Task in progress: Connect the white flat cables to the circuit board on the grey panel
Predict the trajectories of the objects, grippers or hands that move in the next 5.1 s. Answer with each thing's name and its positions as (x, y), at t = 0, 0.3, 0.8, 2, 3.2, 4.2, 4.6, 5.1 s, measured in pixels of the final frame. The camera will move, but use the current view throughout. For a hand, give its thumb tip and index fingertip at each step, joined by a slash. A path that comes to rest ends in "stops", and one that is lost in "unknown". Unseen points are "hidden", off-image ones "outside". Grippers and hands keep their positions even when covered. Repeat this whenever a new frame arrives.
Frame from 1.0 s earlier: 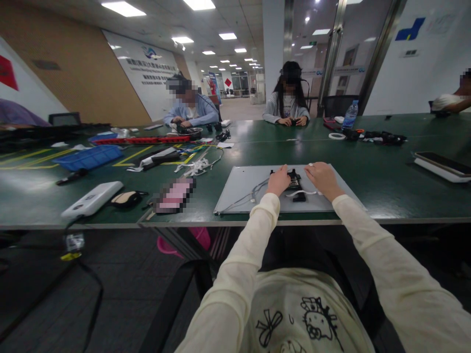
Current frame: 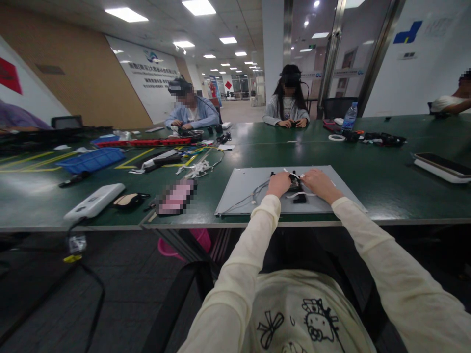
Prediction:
white flat strip: (296, 176) (296, 176) (296, 178) (297, 178) hidden (300, 192) (301, 193) (305, 190)
left hand: (287, 178)/(290, 178) (287, 178)/(291, 176) (287, 179)/(290, 177) (288, 179)/(291, 176) (295, 190)/(295, 193) (292, 190)/(293, 193) (295, 193)/(294, 195) (294, 195)/(292, 193)
right hand: (304, 181)/(304, 183) (304, 180)/(303, 182) (304, 181)/(305, 184) (300, 181)/(303, 178) (305, 189)/(306, 192) (304, 189)/(307, 193) (304, 189)/(309, 193) (307, 191)/(310, 190)

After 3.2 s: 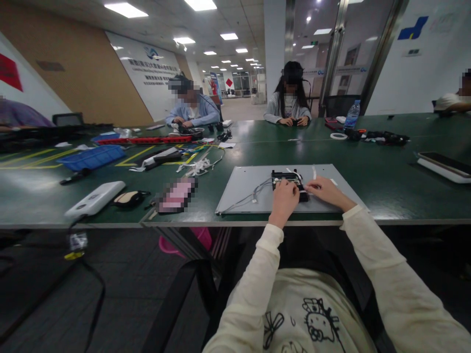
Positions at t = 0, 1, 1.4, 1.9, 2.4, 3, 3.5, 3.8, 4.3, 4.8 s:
white flat strip: hidden (301, 191) (302, 192) (307, 189) (318, 182) (270, 187) (262, 195) (260, 195) (259, 171) (258, 187)
left hand: (296, 189)/(296, 192) (293, 189)/(294, 192) (296, 192)/(295, 194) (295, 193)/(293, 192) (285, 195)/(289, 194) (273, 187)/(278, 193) (259, 189)/(265, 189) (257, 188)/(262, 191) (256, 199)/(259, 190) (255, 198)/(260, 194)
right hand: (306, 187)/(307, 191) (305, 188)/(308, 192) (305, 188)/(310, 191) (308, 190)/(311, 189) (315, 187)/(314, 183) (269, 201)/(267, 198) (273, 205)/(268, 202) (272, 205)/(265, 200) (267, 177)/(260, 175) (263, 194)/(260, 196)

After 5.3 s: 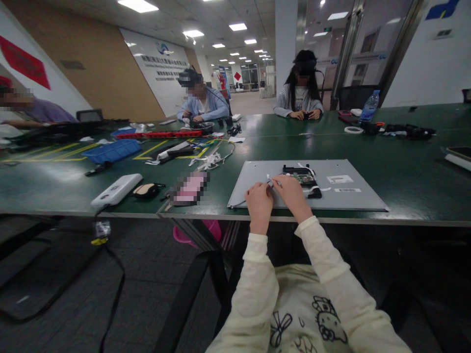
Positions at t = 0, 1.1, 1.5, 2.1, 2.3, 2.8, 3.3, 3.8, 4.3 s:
grey flat panel: (302, 184) (302, 184) (302, 184) (302, 184) (302, 184) (307, 182) (340, 170) (387, 169) (400, 167)
left hand: (266, 191)/(271, 188) (270, 183)/(272, 177) (271, 183)/(273, 178) (270, 181)/(272, 175) (266, 178)/(267, 168) (265, 182)/(268, 174) (271, 186)/(275, 184) (275, 188)/(278, 188) (275, 189)/(278, 188)
right hand: (273, 182)/(272, 185) (269, 209)/(271, 191) (269, 208)/(271, 191) (273, 208)/(271, 195) (274, 207)/(271, 195) (283, 201)/(277, 188) (309, 175)/(308, 167) (345, 164)/(351, 162) (359, 165)/(361, 160)

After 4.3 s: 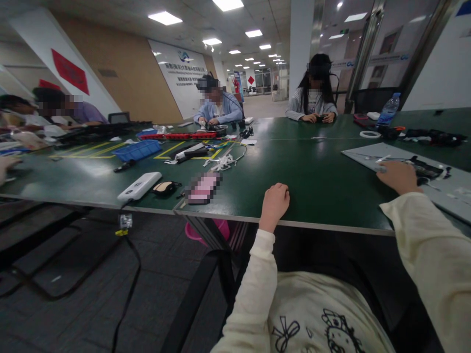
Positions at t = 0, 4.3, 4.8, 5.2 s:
grey flat panel: (423, 175) (435, 177) stops
circuit board in black frame: (422, 169) (374, 156) (307, 185) (309, 186)
left hand: (286, 192)/(289, 191) (289, 193)/(291, 188) stops
right hand: (376, 171)/(379, 166) (384, 157)/(384, 154) (314, 177)/(312, 169) (385, 168)/(388, 162)

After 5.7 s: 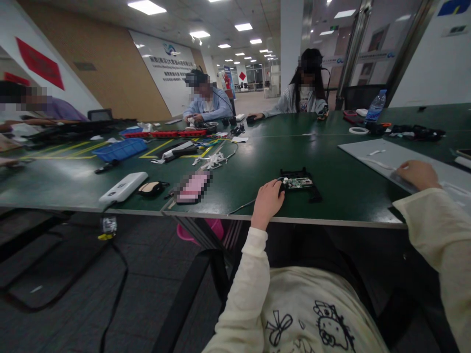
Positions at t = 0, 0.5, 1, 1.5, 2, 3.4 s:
white flat strip: (402, 177) (367, 151) (272, 179) (277, 189) (282, 192) hidden
left hand: (283, 191)/(283, 182) (285, 190)/(283, 180) (289, 192)/(291, 179) (290, 192)/(291, 184) (292, 189)/(290, 179) unknown
right hand: (399, 173)/(401, 172) (369, 152)/(364, 147) (276, 192)/(265, 189) (282, 186)/(277, 186) (290, 184)/(294, 169) (379, 163)/(381, 161)

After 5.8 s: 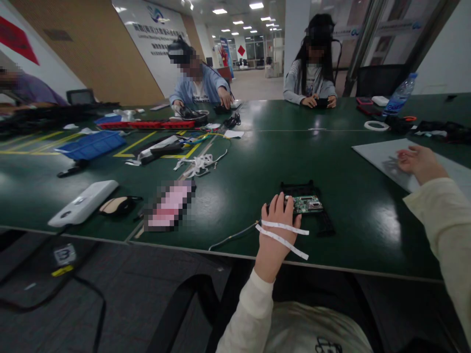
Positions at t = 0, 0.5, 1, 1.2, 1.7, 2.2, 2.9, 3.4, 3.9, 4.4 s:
grey flat panel: (431, 176) (431, 176) (437, 189) (441, 198) (402, 199) (361, 210) (339, 200) (321, 204) stops
circuit board in black frame: (303, 204) (305, 203) (307, 200) (307, 203) (292, 198) (281, 183) (293, 186) (313, 192) stops
white flat strip: (283, 227) (285, 224) (287, 214) (287, 213) (265, 211) (243, 208) (262, 207) (288, 202) (301, 204) (228, 256)
white flat strip: (282, 241) (283, 234) (282, 216) (280, 214) (257, 209) (235, 203) (250, 202) (280, 204) (292, 203) (225, 247)
white flat strip: hidden hidden hidden hidden hidden hidden (401, 169) (365, 164) stops
left hand: (297, 216)/(293, 199) (299, 217)/(296, 198) (307, 218)/(299, 201) (307, 223)/(297, 205) (291, 220)/(281, 201) (277, 208)/(268, 189) (289, 212)/(282, 192) (312, 214)/(303, 196) (318, 213)/(312, 196) (256, 227)/(253, 213)

